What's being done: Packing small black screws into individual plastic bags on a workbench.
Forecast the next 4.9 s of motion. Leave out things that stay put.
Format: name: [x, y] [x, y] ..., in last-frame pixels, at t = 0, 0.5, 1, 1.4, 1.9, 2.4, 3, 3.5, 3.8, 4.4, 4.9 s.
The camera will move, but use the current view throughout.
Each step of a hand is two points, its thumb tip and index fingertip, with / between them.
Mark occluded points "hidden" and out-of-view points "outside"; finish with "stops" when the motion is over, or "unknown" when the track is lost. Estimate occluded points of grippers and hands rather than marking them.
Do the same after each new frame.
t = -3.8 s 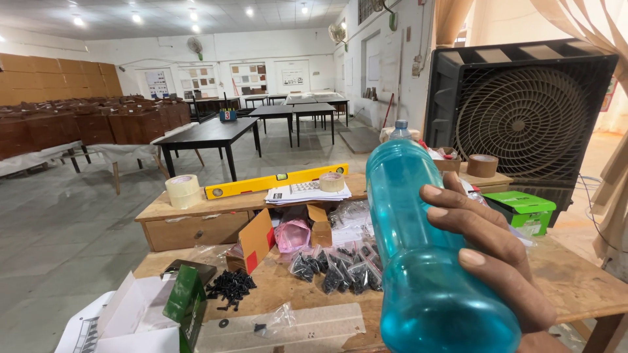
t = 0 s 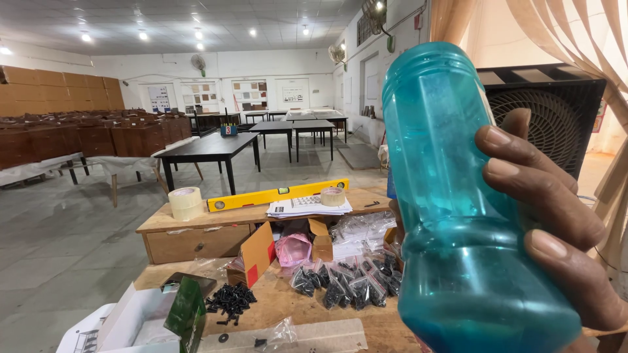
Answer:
teal plastic water bottle: [461, 206] [412, 266] outside outside outside outside outside outside outside outside outside
teal bottle cap: hidden hidden outside [310, 340] outside outside outside outside outside outside hidden
right hand: [427, 253]/[491, 168] [363, 267]/[440, 243] outside/[385, 345] outside outside outside outside outside outside outside outside

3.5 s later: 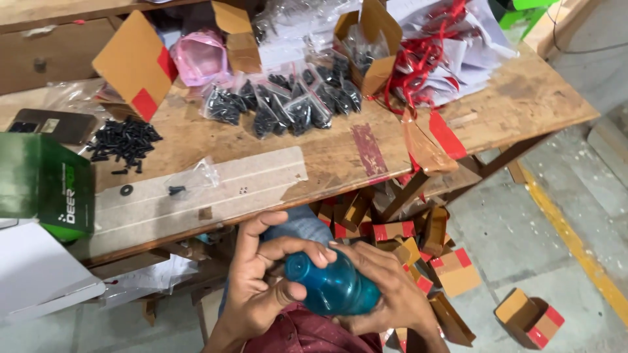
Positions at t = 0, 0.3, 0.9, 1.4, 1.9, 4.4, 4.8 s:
teal plastic water bottle: [336, 282] [333, 274] [514, 228] [479, 176] hidden hidden hidden
teal bottle cap: [298, 267] [298, 261] [550, 219] hidden hidden hidden hidden
blue plastic water bottle: hidden hidden hidden hidden hidden [608, 159] [543, 148]
left hand: [299, 288]/[285, 213] [310, 297]/[278, 215] [396, 218]/[405, 194] [388, 180]/[394, 167] [387, 181]/[392, 167] [398, 197]/[421, 170] [405, 194]/[425, 175]
right hand: [341, 320]/[333, 244] [345, 310]/[342, 235] [495, 225]/[536, 224] [465, 175]/[481, 169] [442, 189]/[452, 181] [577, 186]/[625, 175] [508, 181]/[548, 181]

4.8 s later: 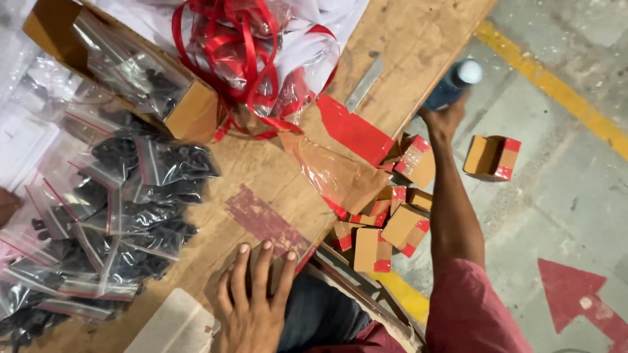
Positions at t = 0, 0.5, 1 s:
left hand: [277, 285]/[291, 252] [279, 272]/[288, 241] [287, 294]/[292, 258]
right hand: [419, 100]/[467, 81] [404, 123]/[431, 115] [387, 205]/[392, 197]

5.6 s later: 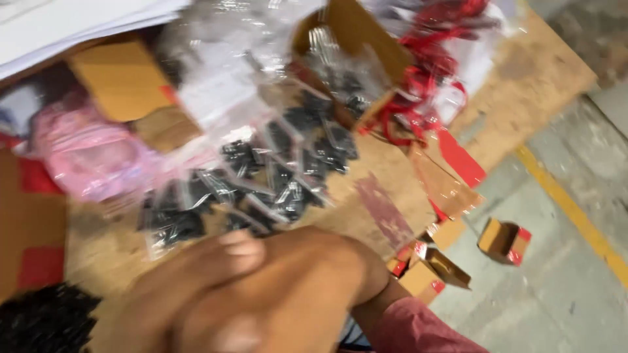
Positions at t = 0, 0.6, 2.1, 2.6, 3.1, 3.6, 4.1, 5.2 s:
small clear zip bag with a few screws: hidden hidden outside outside outside outside outside [225, 346]
left hand: [244, 319]/[230, 256] [408, 292]/[441, 247] [403, 276]/[431, 244] [402, 283]/[437, 257] [407, 277]/[433, 255] outside outside [243, 345]/[194, 338]

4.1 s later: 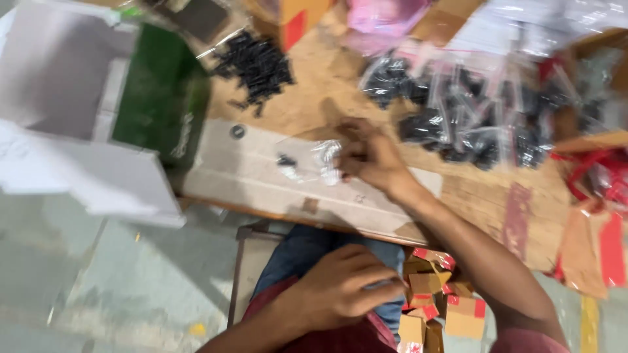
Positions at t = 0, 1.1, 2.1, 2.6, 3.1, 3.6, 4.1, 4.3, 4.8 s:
small clear zip bag with a few screws: [312, 162] [350, 169] [347, 171] [348, 171] [343, 166] [338, 171] [338, 173] [340, 175] [319, 194]
left hand: [380, 308]/[396, 297] [355, 182]/[358, 138] [359, 177]/[349, 145] [360, 182]/[349, 143] [358, 169]/[345, 142] [361, 168]/[343, 149] [365, 172]/[347, 150] [359, 177]/[343, 147] [349, 189]/[324, 172]
right hand: [342, 165]/[337, 126] [364, 170]/[372, 147] [361, 206]/[360, 179] [355, 194]/[354, 174] [340, 213]/[336, 178] [346, 205]/[341, 181] [355, 199]/[333, 174] [359, 200]/[335, 173] [371, 158]/[371, 146]

